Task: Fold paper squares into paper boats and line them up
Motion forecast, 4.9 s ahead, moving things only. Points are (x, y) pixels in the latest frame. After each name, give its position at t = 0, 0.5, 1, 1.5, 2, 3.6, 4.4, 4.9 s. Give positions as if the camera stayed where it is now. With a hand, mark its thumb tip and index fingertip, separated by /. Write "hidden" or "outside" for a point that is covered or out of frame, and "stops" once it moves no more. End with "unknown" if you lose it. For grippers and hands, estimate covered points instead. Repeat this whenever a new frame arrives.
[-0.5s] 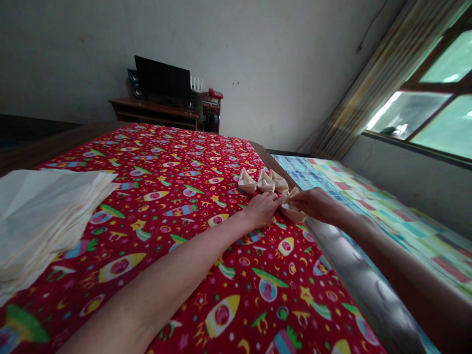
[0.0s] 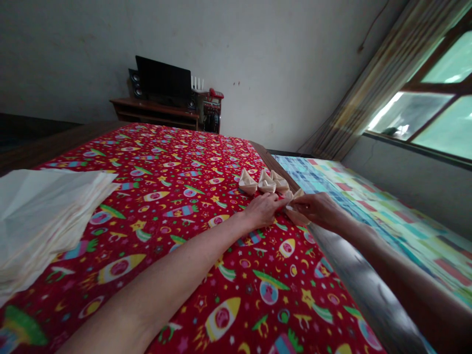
left hand: (271, 212)/(291, 199) (273, 208)/(292, 198) (276, 203)/(287, 200) (272, 206)/(290, 194) (273, 208)/(290, 199) (10, 251)/(35, 219) outside/(26, 243) outside/(14, 242)
right hand: (296, 206)/(290, 209) (294, 207)/(291, 212) (291, 209)/(292, 216) (292, 209)/(294, 216) (286, 207)/(286, 214) (237, 250)/(248, 259) stops

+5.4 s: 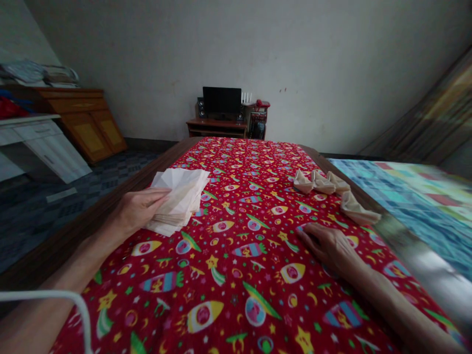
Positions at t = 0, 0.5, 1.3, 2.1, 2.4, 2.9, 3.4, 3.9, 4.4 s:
white paper square: (177, 191) (254, 218) (262, 237) (263, 232) (261, 230) stops
left hand: (167, 196)/(173, 198) (255, 247)/(250, 250) (238, 240)/(248, 239) (240, 241)/(236, 252) (242, 234)/(237, 244) (242, 230)/(233, 242) (240, 228)/(236, 220) (249, 243)/(266, 239) (273, 269)/(280, 246)
right hand: (299, 234)/(309, 246) (296, 244)/(289, 224) (300, 245)/(289, 250) (292, 246)/(294, 257) (288, 241)/(298, 255) (287, 237)/(296, 249) stops

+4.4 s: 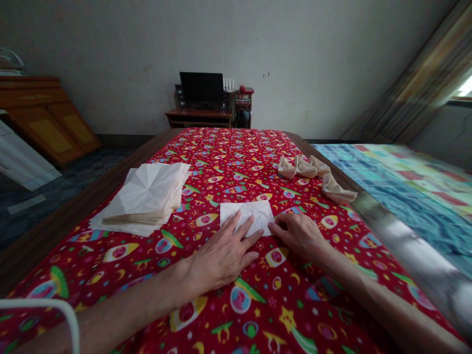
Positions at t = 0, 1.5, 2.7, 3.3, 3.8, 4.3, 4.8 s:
white paper square: (248, 216) (246, 219) (248, 217) (242, 223) (246, 228) (246, 220) (247, 220)
left hand: (258, 255)/(264, 233) (220, 253)/(236, 238) (240, 244)/(238, 212) (227, 221)/(239, 215) (234, 239)/(236, 234) (230, 229)/(235, 206) (231, 220)/(232, 195)
right hand: (272, 223)/(280, 234) (277, 262)/(266, 231) (255, 239)/(248, 237) (265, 229)/(255, 231) (269, 240)/(257, 237) (267, 233)/(266, 240) (263, 224)/(275, 237)

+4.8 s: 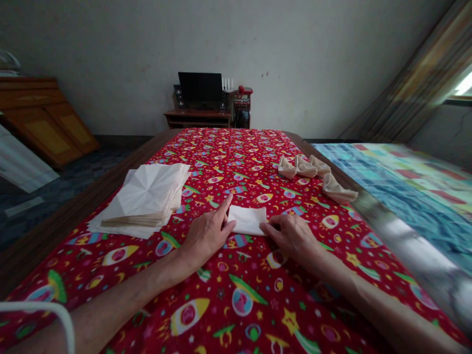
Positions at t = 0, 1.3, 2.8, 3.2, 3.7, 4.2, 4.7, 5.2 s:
white paper square: (247, 220) (249, 219) (246, 220) (254, 205) (248, 226) stops
left hand: (231, 221)/(232, 196) (249, 247)/(260, 230) (226, 236)/(234, 232) (218, 218)/(228, 194) (236, 249)/(247, 239) (242, 263)/(241, 262) (240, 242)/(230, 251) (238, 244)/(229, 253)
right hand: (263, 225)/(276, 237) (266, 224)/(271, 231) (265, 226)/(269, 231) (279, 216)/(279, 220) (262, 249)/(262, 253) (260, 254)/(257, 258) (257, 243)/(259, 248) (273, 261)/(260, 253)

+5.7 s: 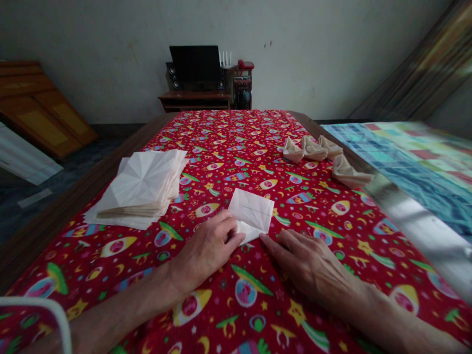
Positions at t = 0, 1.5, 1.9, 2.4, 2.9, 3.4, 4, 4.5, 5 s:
white paper square: (251, 213) (248, 212) (247, 214) (246, 217) (266, 221) (262, 216) (255, 213) stops
left hand: (240, 233)/(231, 242) (247, 267)/(258, 241) (225, 267)/(241, 251) (231, 258)/(241, 250) (244, 217)/(248, 214) (246, 242)/(260, 226) (243, 244)/(257, 232) (243, 240)/(260, 228) (242, 244)/(261, 237)
right hand: (276, 255)/(261, 240) (276, 252)/(264, 243) (275, 250)/(263, 242) (262, 212)/(258, 196) (283, 223)/(277, 207) (278, 249)/(265, 241) (269, 231)/(266, 236) (263, 218)/(267, 223) (264, 220)/(262, 215)

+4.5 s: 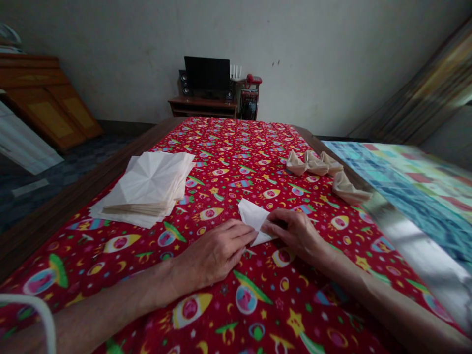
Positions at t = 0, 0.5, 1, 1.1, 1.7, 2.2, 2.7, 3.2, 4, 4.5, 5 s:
white paper square: (256, 219) (255, 219) (255, 217) (261, 218) (264, 221) (264, 222) (263, 221) (264, 225) (262, 225) (261, 226) (267, 222)
left hand: (246, 246)/(263, 236) (244, 250)/(263, 244) (247, 255)/(266, 244) (247, 255)/(265, 246) (255, 260)/(267, 241) (251, 263)/(268, 240) (259, 241)/(263, 246) (256, 225)/(264, 204) (253, 211)/(252, 212) (245, 216)/(259, 218) (249, 244)/(273, 230)
right hand: (265, 226)/(268, 232) (266, 228)/(264, 223) (272, 235)/(262, 228) (272, 259)/(256, 238) (288, 264)/(275, 243) (283, 247)/(277, 248) (282, 234)/(282, 233) (283, 235)/(285, 226) (283, 228)/(285, 234) (282, 239)/(274, 234) (275, 248)/(274, 236)

